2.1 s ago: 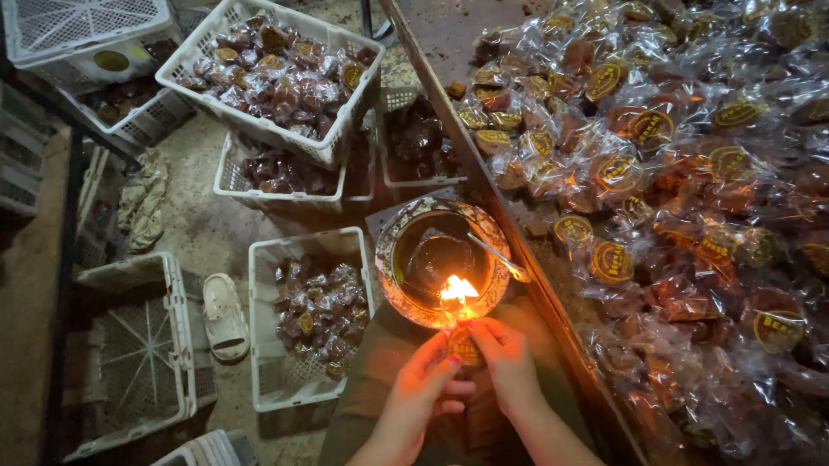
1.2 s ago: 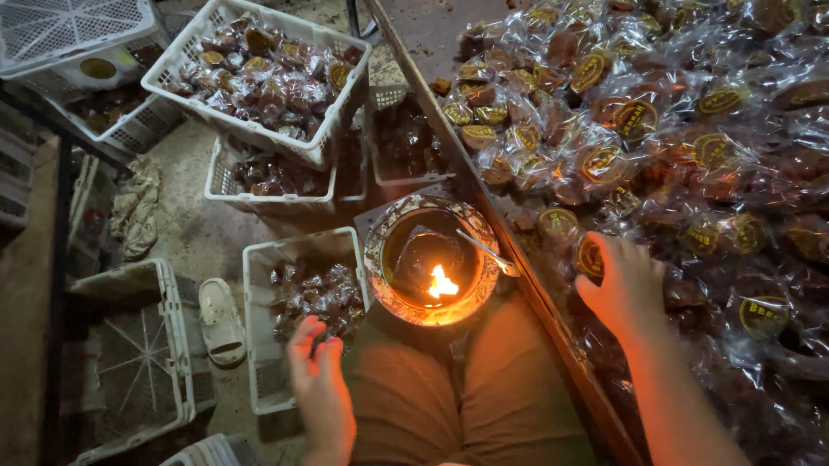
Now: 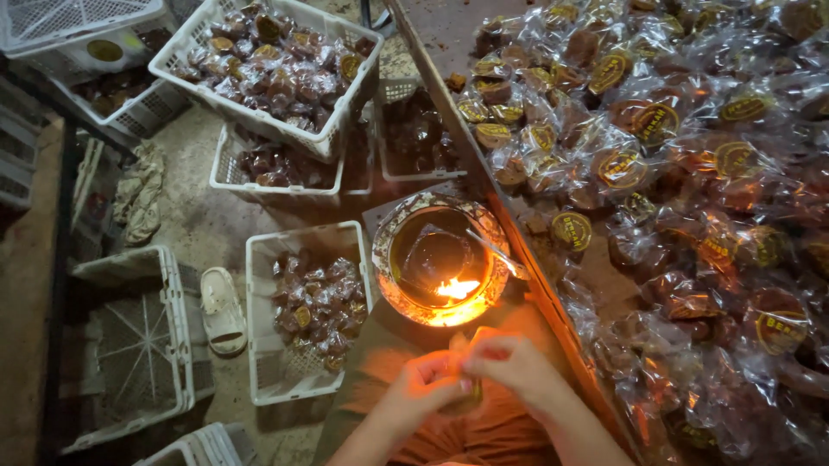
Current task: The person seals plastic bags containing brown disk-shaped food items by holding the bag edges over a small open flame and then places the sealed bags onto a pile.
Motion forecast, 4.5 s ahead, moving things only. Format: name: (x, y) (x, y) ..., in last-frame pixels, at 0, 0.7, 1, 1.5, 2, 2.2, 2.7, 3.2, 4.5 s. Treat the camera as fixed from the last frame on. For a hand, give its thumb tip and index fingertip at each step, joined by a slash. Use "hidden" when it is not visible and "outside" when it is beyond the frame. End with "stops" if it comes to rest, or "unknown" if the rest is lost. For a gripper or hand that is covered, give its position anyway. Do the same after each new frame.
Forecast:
bagged brown disk with yellow label: (461, 382) (469, 371) (374, 324) hidden hidden hidden hidden hidden hidden
bagged brown disk with yellow label: hidden hidden hidden (513, 393) (464, 369) (445, 351) (441, 349) (437, 358) hidden
left hand: (470, 383)/(460, 387) (469, 396)/(470, 381) (377, 355)/(355, 326) (483, 403)/(471, 334) (464, 366)/(460, 362) (447, 351)/(457, 345) (441, 358)/(443, 337) (422, 361)/(424, 346) (463, 350)/(464, 355)
right hand: (459, 365)/(467, 379) (464, 354)/(471, 373) (565, 331)/(562, 325) (535, 375)/(520, 385) (496, 342)/(508, 345) (452, 360)/(448, 343) (457, 339)/(451, 336) (472, 375)/(471, 379) (470, 380)/(468, 384)

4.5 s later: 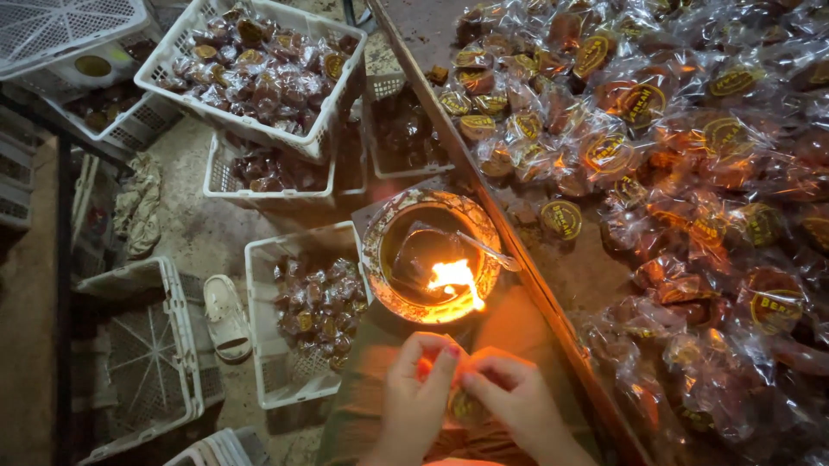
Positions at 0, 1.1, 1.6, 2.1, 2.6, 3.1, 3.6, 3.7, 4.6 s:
bagged brown disk with yellow label: (461, 399) (428, 353) hidden hidden hidden hidden hidden hidden hidden
bagged brown disk with yellow label: hidden hidden (630, 348) (478, 377) (477, 392) (446, 346) (445, 353) (441, 349) hidden
left hand: (453, 349)/(454, 353) (431, 381)/(431, 376) (427, 374)/(422, 342) (507, 402)/(480, 344) (472, 376)/(463, 380) (412, 337)/(411, 315) (443, 358)/(449, 339) (444, 360)/(432, 336) (349, 348)/(339, 318)
right hand: (463, 377)/(461, 382) (528, 337)/(501, 348) (633, 344)/(625, 343) (506, 387)/(504, 381) (497, 360)/(495, 373) (455, 326)/(459, 336) (454, 353)/(454, 360) (452, 365)/(452, 375) (645, 322)/(648, 319)

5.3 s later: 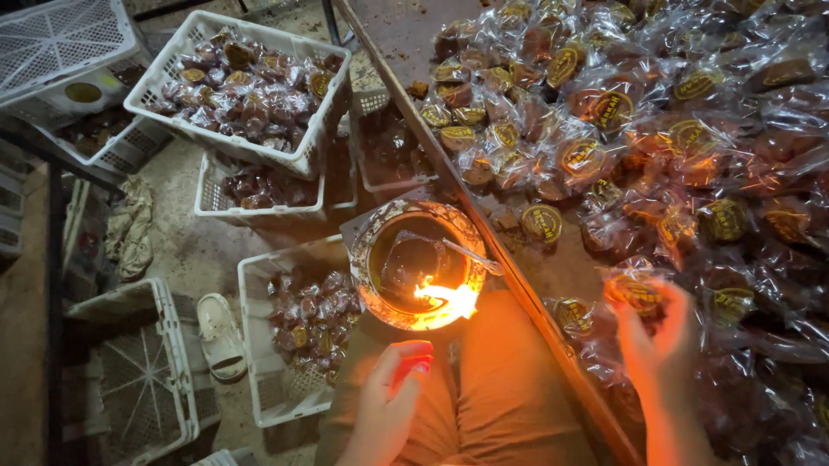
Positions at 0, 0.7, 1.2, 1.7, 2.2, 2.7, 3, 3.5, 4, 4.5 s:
bagged brown disk with yellow label: (636, 295) (477, 382) (466, 396) (447, 360) (436, 356) (358, 345) hidden hidden hidden hidden
bagged brown disk with yellow label: (573, 317) (573, 317) (573, 317) (573, 317) (573, 317) (573, 317) (573, 317) (476, 379) (433, 383) (429, 343)
left hand: (420, 369)/(430, 351) (481, 402)/(462, 344) (473, 380)/(467, 383) (366, 319)/(372, 316) (432, 360)/(431, 347) (340, 353)/(336, 338) (302, 350)/(300, 335) (495, 396)/(494, 395) (423, 351)/(418, 343) (438, 371)/(435, 352)
right hand: (623, 307)/(649, 284) (517, 373)/(516, 380) (503, 332)/(509, 337) (450, 353)/(441, 356) (439, 349)/(437, 345) (510, 355)/(503, 349) (605, 326)/(611, 323) (504, 361)/(502, 361) (447, 371)/(443, 377) (452, 329)/(448, 338)

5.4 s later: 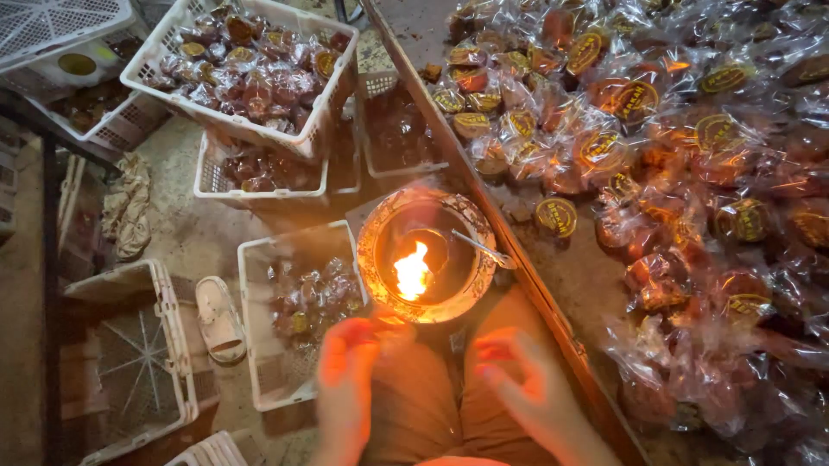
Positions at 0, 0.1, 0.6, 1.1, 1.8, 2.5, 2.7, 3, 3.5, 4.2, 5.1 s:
bagged brown disk with yellow label: (387, 333) (338, 319) hidden hidden hidden hidden hidden hidden hidden hidden hidden
bagged brown disk with yellow label: (646, 396) (645, 396) (642, 395) (511, 369) (461, 406) (450, 362) (451, 344) (445, 344) (455, 346) hidden hidden
small wrapped brown disk with yellow label: (556, 217) (556, 217) (556, 217) (556, 217) (556, 217) (556, 217) (556, 217) (556, 217) (556, 217) (553, 221) (326, 345)
left hand: (371, 353)/(365, 327) (326, 340)/(316, 321) (349, 343)/(344, 322) (523, 424)/(506, 341) (439, 354)/(447, 371) (413, 332)/(435, 332) (448, 358)/(447, 331) (442, 357)/(436, 332) (457, 387)/(451, 368) (355, 385)/(345, 358) (328, 368)/(317, 345)
right hand: (483, 368)/(476, 350) (531, 366)/(530, 358) (633, 413)/(656, 414) (492, 406)/(517, 333) (462, 380)/(456, 385) (459, 335)/(454, 341) (453, 319)/(450, 325) (452, 315)/(457, 318) (461, 342)/(487, 349) (541, 231)/(560, 227) (677, 284)/(705, 265)

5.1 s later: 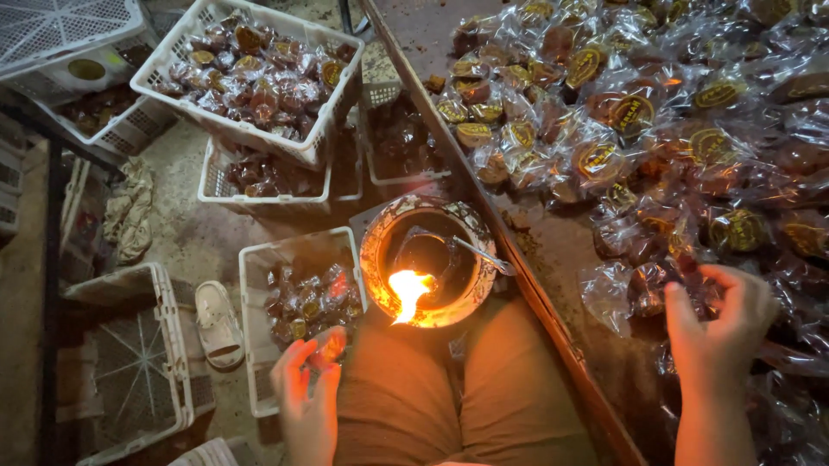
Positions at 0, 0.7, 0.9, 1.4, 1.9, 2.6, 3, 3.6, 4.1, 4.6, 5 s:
bagged brown disk with yellow label: (700, 287) (493, 400) (485, 417) (477, 424) (475, 424) (482, 415) (471, 417) (459, 403) (447, 340) (420, 365) hidden
left hand: (331, 370)/(320, 348) (515, 427)/(505, 369) (489, 409)/(485, 369) (476, 408)/(493, 385) (474, 407)/(486, 385) (484, 418)/(487, 381) (471, 391)/(480, 375) (448, 364)/(469, 372) (437, 362)/(423, 331) (407, 360)/(399, 356) (288, 367)/(276, 351)
right hand: (673, 292)/(701, 274) (503, 408)/(495, 377) (515, 390)/(514, 378) (521, 382)/(496, 371) (512, 399)/(498, 393) (503, 388)/(501, 385) (471, 402)/(469, 399) (452, 386)/(444, 358) (452, 319)/(447, 322) (466, 367)/(461, 370) (656, 321)/(671, 286)

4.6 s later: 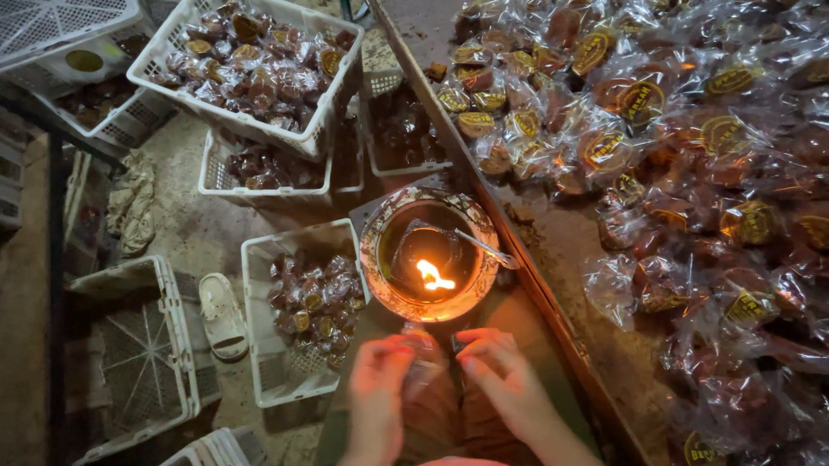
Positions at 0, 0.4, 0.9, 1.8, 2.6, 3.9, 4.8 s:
bagged brown disk with yellow label: (663, 283) (662, 290) (534, 368) (451, 394) (429, 355) hidden hidden
bagged brown disk with yellow label: hidden hidden (650, 275) (650, 275) (650, 275) (480, 388) (442, 342)
left hand: (406, 355)/(399, 351) (288, 361)/(275, 345) (486, 414)/(475, 351) (433, 352)/(427, 352) (418, 354)/(405, 347) (503, 414)/(481, 356) (447, 347)/(442, 321)
right hand: (466, 362)/(461, 365) (662, 315)/(678, 279) (550, 393)/(540, 360) (451, 373)/(446, 378) (446, 377)/(446, 380) (505, 373)/(509, 380) (450, 322)/(445, 321)

